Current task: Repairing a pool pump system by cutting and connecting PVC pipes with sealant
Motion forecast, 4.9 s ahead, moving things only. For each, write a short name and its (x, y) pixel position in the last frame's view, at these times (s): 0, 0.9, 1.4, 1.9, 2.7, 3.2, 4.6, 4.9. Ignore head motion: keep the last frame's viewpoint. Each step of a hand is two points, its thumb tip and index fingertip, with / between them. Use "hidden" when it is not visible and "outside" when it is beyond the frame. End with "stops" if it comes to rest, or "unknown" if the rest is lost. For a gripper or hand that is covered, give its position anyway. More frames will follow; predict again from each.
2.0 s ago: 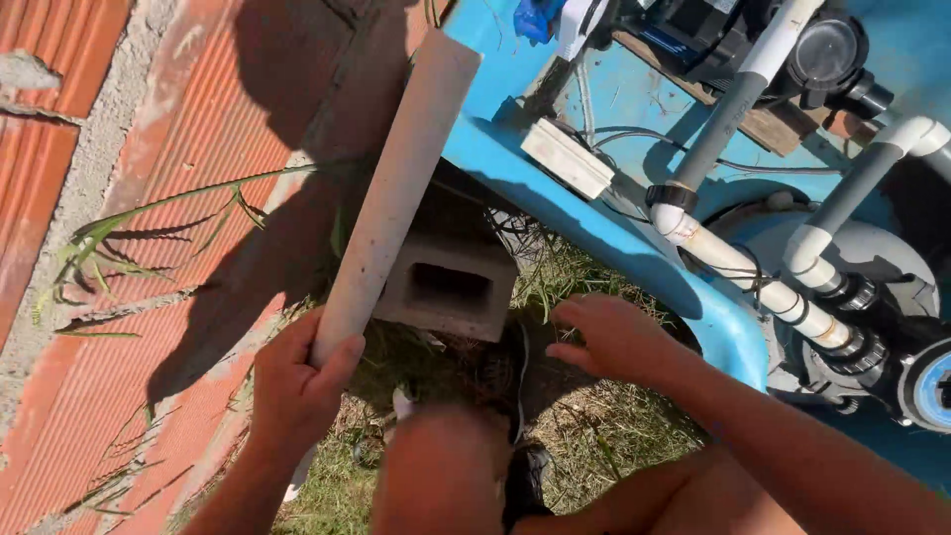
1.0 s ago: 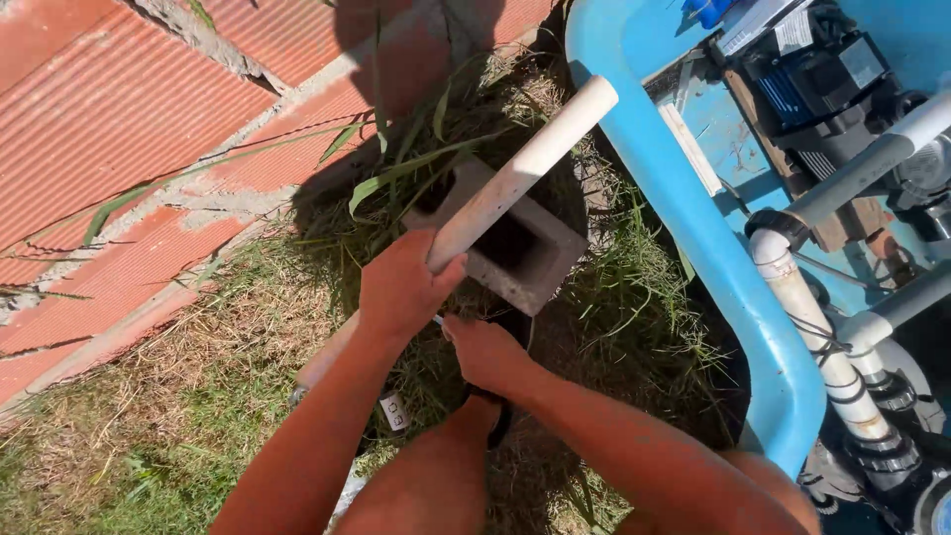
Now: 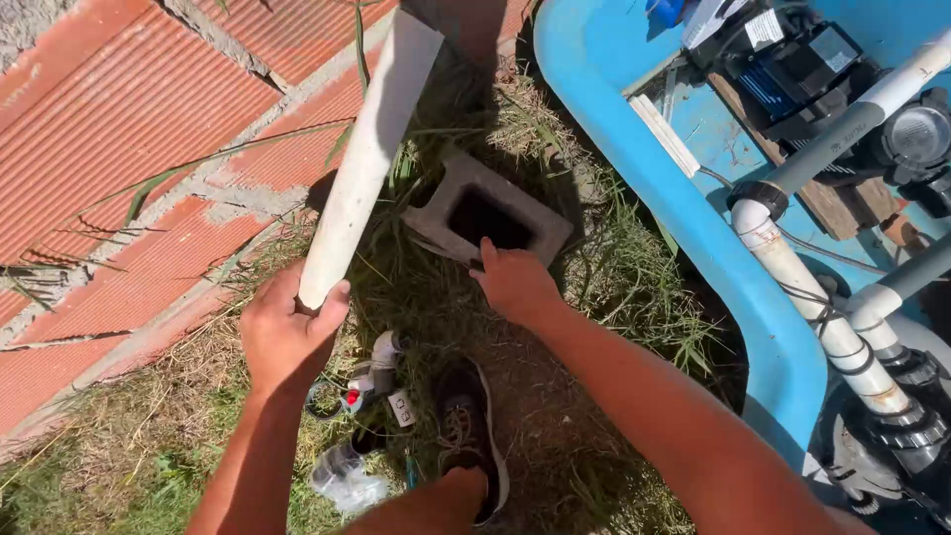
long white PVC pipe: (342, 230) (361, 296) (483, 253) (485, 267) (494, 256) stops
black-handled knife: (464, 262) (421, 292) (602, 380) (595, 352) (538, 263) (515, 262) (514, 261) (509, 253)
hollow concrete block: (489, 220) (463, 262) stops
left hand: (351, 290)/(321, 271) (353, 344)/(325, 322) (493, 272)/(466, 251) (500, 279)/(474, 255) (514, 266)/(494, 245) (507, 270)/(482, 248) (497, 280)/(471, 262) (497, 281)/(471, 263)
right hand: (479, 286)/(489, 253) (419, 302)/(450, 278) (606, 405)/(620, 386) (602, 378)/(608, 372) (554, 306)/(548, 269) (531, 300)/(521, 261) (526, 300)/(518, 262) (523, 295)/(514, 257)

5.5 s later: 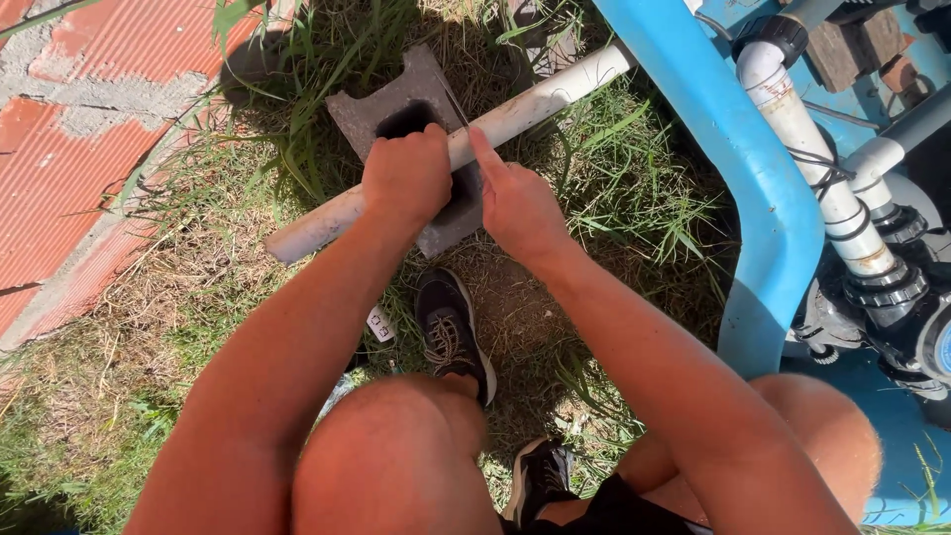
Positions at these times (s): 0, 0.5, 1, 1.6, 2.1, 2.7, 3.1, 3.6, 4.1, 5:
black-handled knife: (467, 126) (482, 149) (470, 131) (494, 132) (470, 131) (488, 154) (476, 144) (485, 156) (477, 144) (467, 128)
right hand: (488, 179)/(473, 132) (495, 184)/(482, 146) (490, 180)/(476, 144) (513, 186)/(503, 143) (494, 184)/(476, 139) (509, 204)/(489, 160) (501, 199)/(485, 156) (509, 200)/(489, 159) (497, 191)/(480, 150) (489, 182)/(478, 141)

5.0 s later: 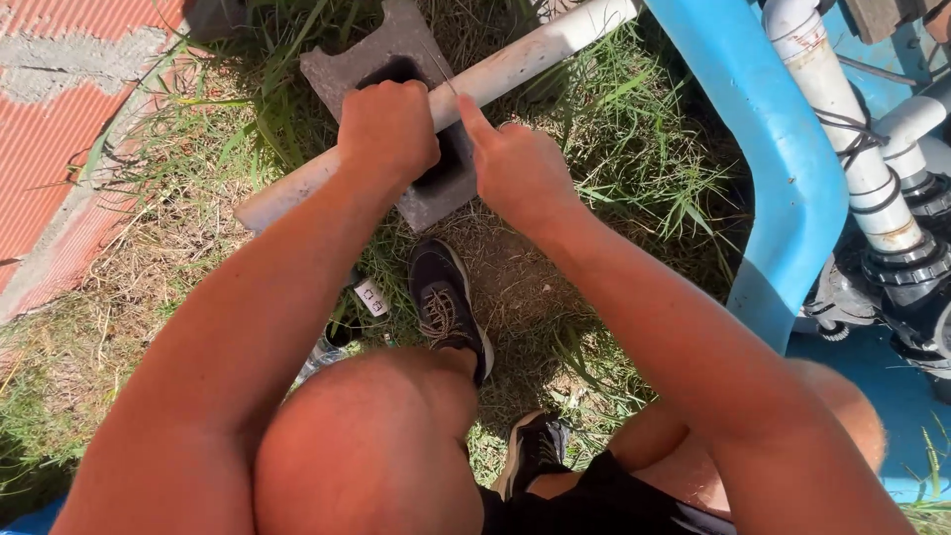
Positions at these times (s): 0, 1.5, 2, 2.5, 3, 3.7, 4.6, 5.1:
long white PVC pipe: (440, 107) (451, 174) (452, 185) (348, 124) (331, 157) (413, 206) (495, 210) (484, 214)
black-handled knife: (453, 91) (452, 182) (466, 187) (383, 118) (355, 183) (430, 233) (525, 215) (516, 219)
hollow concrete block: (398, 107) (398, 107) (398, 107) (398, 107) (408, 136) (433, 211) (432, 195) (432, 195)
left hand: (419, 144)/(412, 133) (422, 238)/(395, 200) (421, 237)/(412, 195) (345, 179)/(318, 133) (322, 234)/(301, 193) (379, 273)/(371, 227) (486, 245)/(460, 205) (477, 249)/(453, 215)
right hand: (478, 152)/(466, 105) (475, 223)/(460, 181) (484, 225)/(470, 184) (401, 135)/(392, 81) (435, 147)/(462, 108) (458, 228)/(489, 188) (527, 234)/(539, 224) (523, 230)/(539, 227)

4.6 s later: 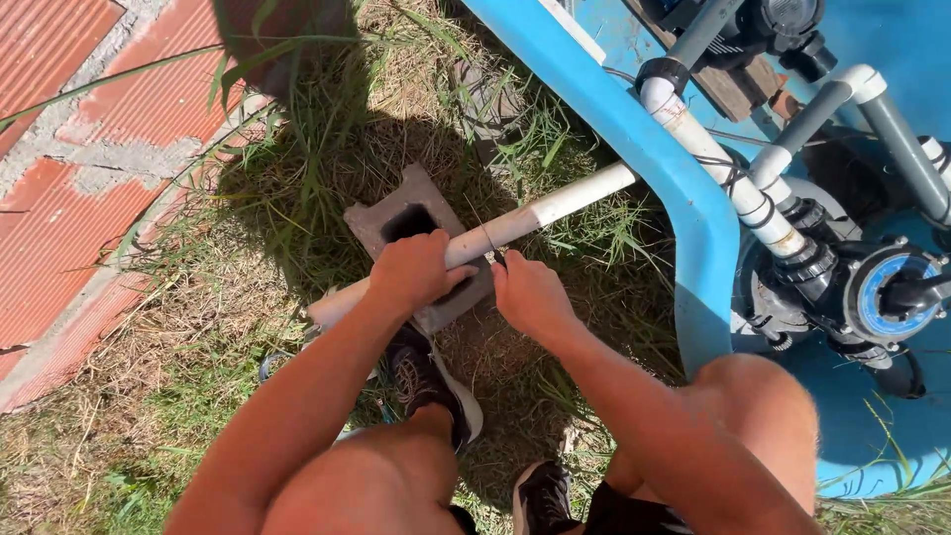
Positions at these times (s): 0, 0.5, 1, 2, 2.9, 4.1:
left hand: (465, 274)/(441, 246) (458, 283)/(435, 260) (454, 292)/(437, 262) (456, 283)/(441, 259) stops
right hand: (498, 264)/(507, 260) (495, 262)/(508, 261) (495, 267)/(515, 272) (505, 262)/(528, 281) (498, 253)/(521, 272) (509, 271)/(531, 288)

